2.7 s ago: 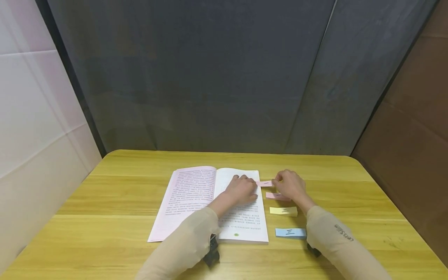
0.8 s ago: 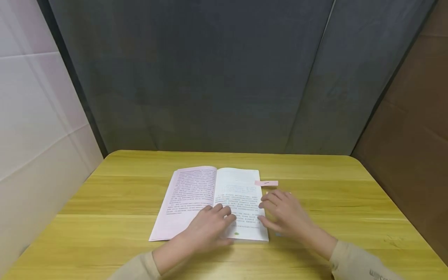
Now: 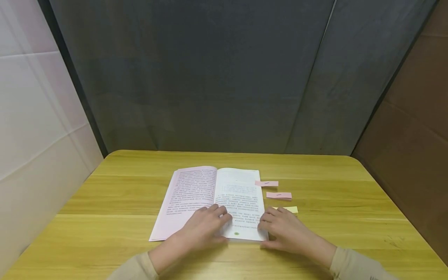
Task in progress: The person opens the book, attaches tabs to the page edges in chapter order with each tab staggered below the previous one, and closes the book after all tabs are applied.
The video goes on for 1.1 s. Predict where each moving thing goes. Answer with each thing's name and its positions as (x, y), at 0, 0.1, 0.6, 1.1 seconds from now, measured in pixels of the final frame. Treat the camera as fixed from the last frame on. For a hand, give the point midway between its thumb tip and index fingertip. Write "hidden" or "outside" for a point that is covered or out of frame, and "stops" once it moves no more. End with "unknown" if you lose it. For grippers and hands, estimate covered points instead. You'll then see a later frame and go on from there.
left hand: (220, 229) (219, 229) (215, 225) (212, 218)

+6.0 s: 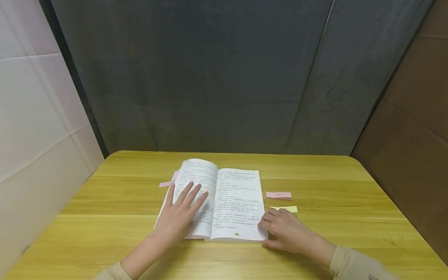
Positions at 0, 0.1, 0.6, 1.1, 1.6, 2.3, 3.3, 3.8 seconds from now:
left hand: (190, 204) (192, 208) (213, 224) (215, 227) (211, 225) (209, 225) stops

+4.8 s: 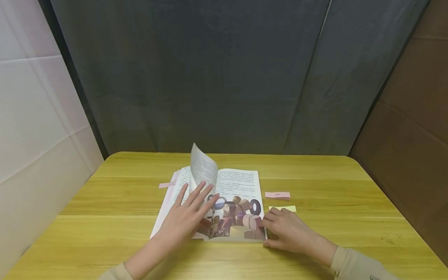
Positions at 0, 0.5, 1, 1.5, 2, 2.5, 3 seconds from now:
left hand: (198, 205) (201, 212) (218, 229) (216, 227) (214, 226) (211, 225) (208, 223)

